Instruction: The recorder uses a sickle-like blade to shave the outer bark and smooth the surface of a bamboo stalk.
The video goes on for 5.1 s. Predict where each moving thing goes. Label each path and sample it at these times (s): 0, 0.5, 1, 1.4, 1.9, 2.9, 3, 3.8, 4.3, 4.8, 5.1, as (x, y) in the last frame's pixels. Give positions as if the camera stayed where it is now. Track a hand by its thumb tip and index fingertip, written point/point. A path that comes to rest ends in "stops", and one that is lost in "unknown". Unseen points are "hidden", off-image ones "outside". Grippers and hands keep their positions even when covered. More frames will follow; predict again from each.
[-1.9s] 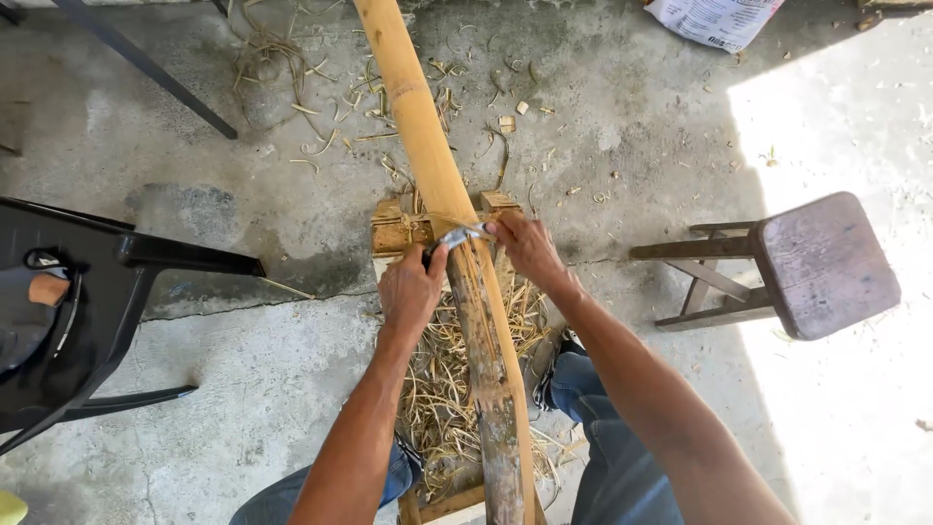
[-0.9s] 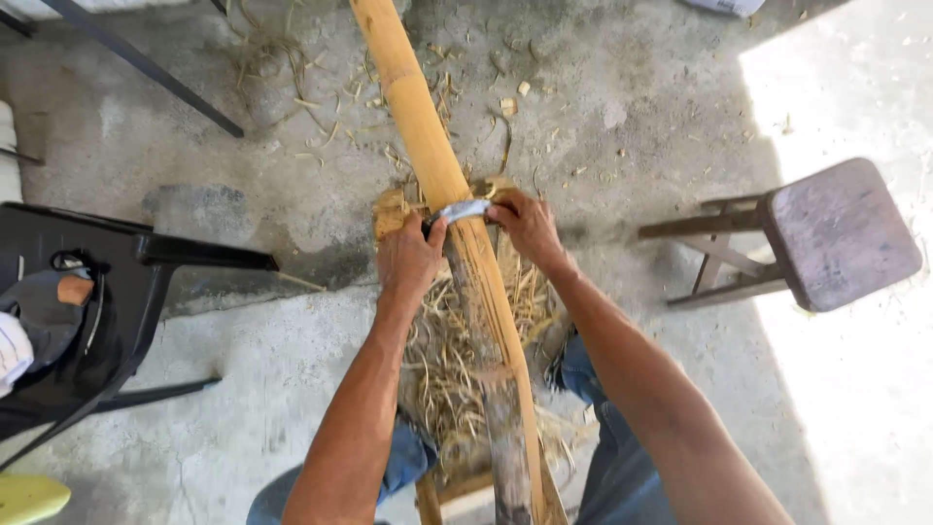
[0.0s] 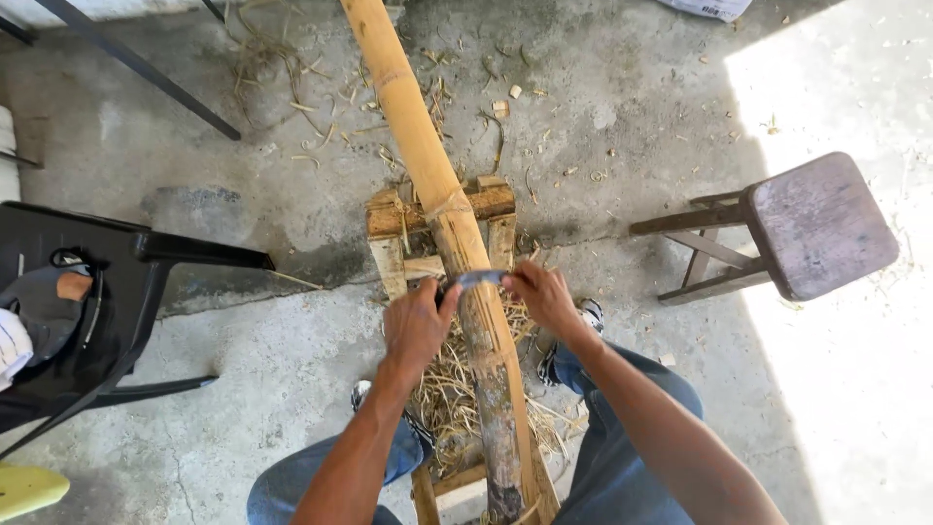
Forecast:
curved sickle blade with black handle: (471, 277) (452, 224) (482, 370) (444, 210) (476, 323) (441, 218) (438, 208) (438, 217) (437, 206) (443, 213) (462, 269)
left hand: (458, 290)/(441, 304) (437, 231)/(424, 243) (468, 374)/(447, 386) (431, 217)/(415, 228) (455, 329)/(448, 335) (427, 230)/(421, 242) (424, 221)/(415, 233) (425, 226)/(417, 239) (424, 220)/(412, 231) (428, 229)/(422, 247) (431, 264)/(432, 283)
right hand: (509, 277)/(514, 285) (485, 219)/(496, 231) (522, 369)/(533, 380) (483, 204)/(488, 214) (523, 327)/(526, 336) (478, 206)/(489, 218) (474, 195)/(485, 208) (475, 193)/(486, 206) (467, 195)/(483, 202) (479, 193)/(491, 205) (500, 238)/(516, 249)

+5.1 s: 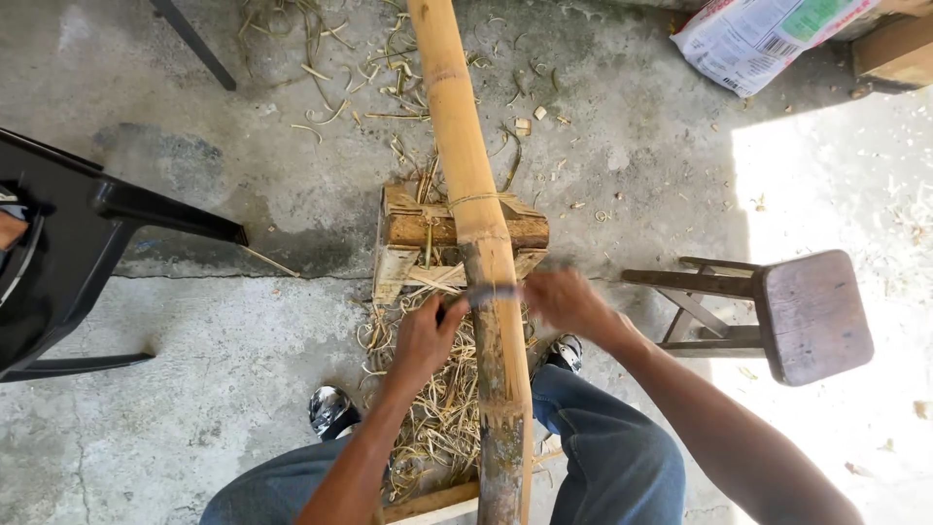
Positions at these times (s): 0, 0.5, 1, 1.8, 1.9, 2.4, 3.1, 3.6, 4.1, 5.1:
curved sickle blade with black handle: (481, 293) (476, 315) (474, 269) (490, 325) (488, 376) (495, 283) (492, 328) (489, 360) (484, 423) (492, 423)
left hand: (456, 286)/(447, 303) (458, 325)/(446, 334) (458, 282)/(445, 291) (472, 336)/(456, 345) (473, 372)/(455, 379) (482, 296)/(459, 313) (475, 337)/(463, 348) (473, 362)/(453, 363) (471, 442)/(453, 436) (478, 447)/(459, 449)
right hand: (524, 268)/(536, 281) (525, 316)/(524, 327) (517, 265)/(524, 277) (526, 327)/(540, 339) (532, 362)/(543, 374) (532, 283)/(533, 295) (536, 327)/(541, 339) (530, 362)/(539, 372) (527, 412)/(535, 419) (530, 420)/(537, 431)

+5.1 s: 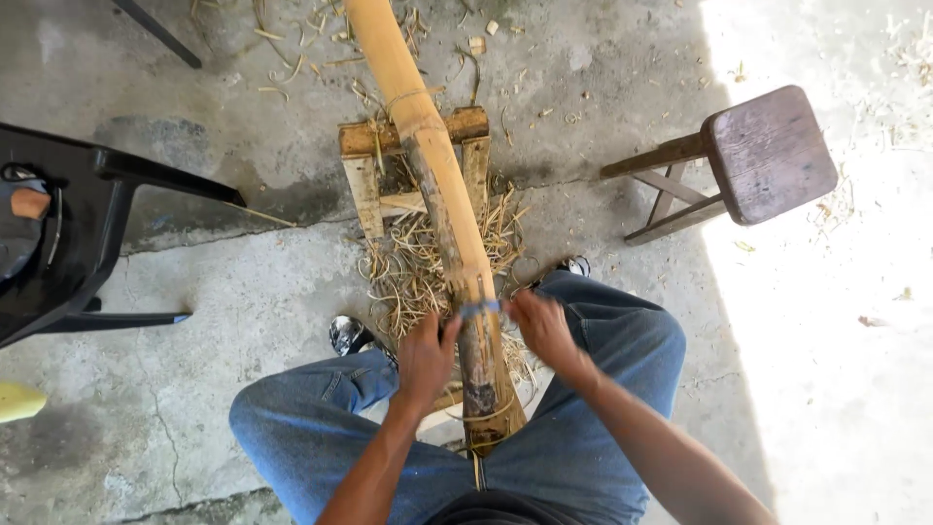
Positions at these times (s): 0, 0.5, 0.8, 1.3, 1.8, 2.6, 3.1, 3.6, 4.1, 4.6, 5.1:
curved sickle blade with black handle: (472, 309) (469, 282) (472, 283) (482, 342) (487, 386) (459, 247) (457, 247) (469, 332) (463, 298) (451, 256) (459, 264)
left hand: (456, 324)/(443, 332) (456, 294)/(435, 306) (460, 288)/(439, 299) (469, 345)/(452, 357) (476, 386)/(459, 398) (447, 253)/(426, 255) (445, 254)/(429, 265) (449, 337)/(435, 332) (447, 307)/(432, 319) (437, 265)/(423, 271) (445, 278)/(429, 294)
right hand: (509, 305)/(520, 317) (503, 277)/(516, 285) (506, 289)/(516, 288) (524, 350)/(523, 360) (524, 399)/(524, 402) (495, 248)/(502, 255) (493, 251)/(503, 255) (525, 353)/(520, 341) (503, 300)/(515, 309) (488, 255)/(500, 261) (496, 265)/(508, 273)

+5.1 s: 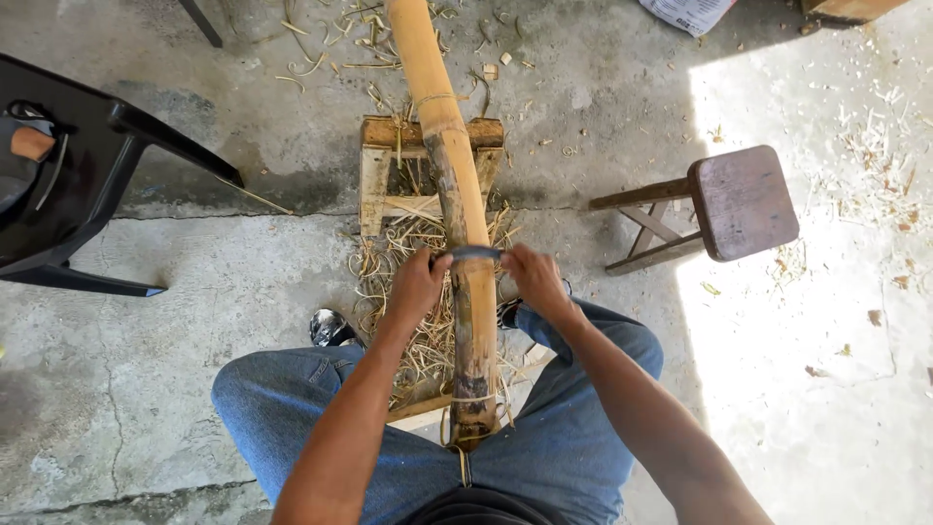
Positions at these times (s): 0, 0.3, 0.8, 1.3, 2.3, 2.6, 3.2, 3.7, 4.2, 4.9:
curved sickle blade with black handle: (466, 252) (472, 327) (438, 239) (454, 134) (464, 112) (456, 117) (450, 121) (452, 130) (456, 153) (393, 103)
long bamboo stalk: (453, 156) (453, 156) (453, 156) (453, 156) (453, 156) (453, 156) (453, 156) (453, 156) (453, 156) (451, 130)
left hand: (452, 264)/(434, 278) (455, 336)/(439, 337) (430, 287)/(431, 287) (435, 176)/(448, 196) (438, 152)/(451, 176) (440, 159)/(452, 185) (433, 156)/(446, 181) (433, 173)/(447, 198) (439, 197)/(453, 218) (391, 143)/(401, 158)
right hand: (502, 256)/(511, 267) (512, 338)/(520, 347) (467, 225)/(471, 214) (406, 141)/(435, 157) (422, 108)/(439, 128) (417, 118)/(435, 138) (408, 122)/(428, 141) (414, 143)/(422, 148) (421, 155)/(445, 172) (444, 191)/(475, 195)

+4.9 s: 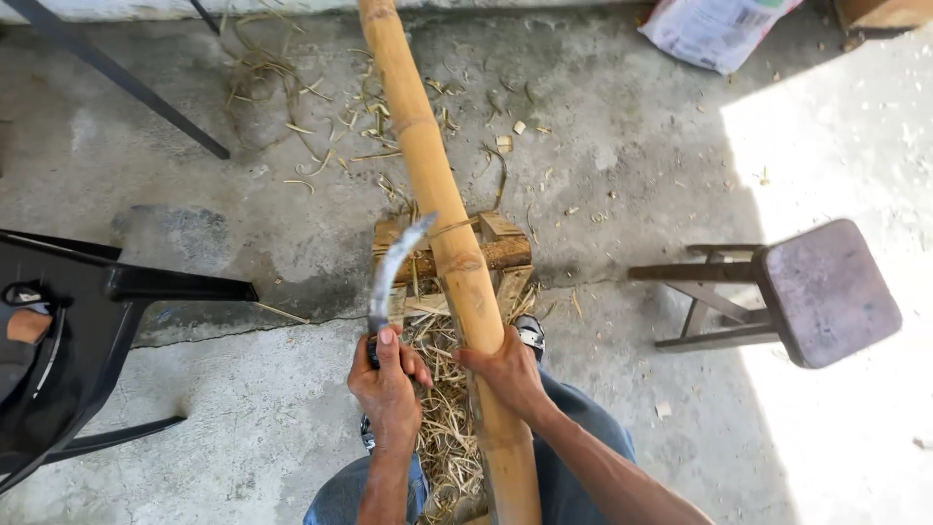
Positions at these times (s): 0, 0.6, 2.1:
curved sickle blade with black handle: (386, 271) (436, 262) (429, 320)
left hand: (387, 327)/(402, 331) (431, 311)/(441, 333) (417, 371)/(426, 383)
right hand: (457, 351)/(494, 335) (387, 284)/(424, 292) (380, 340)/(414, 349)

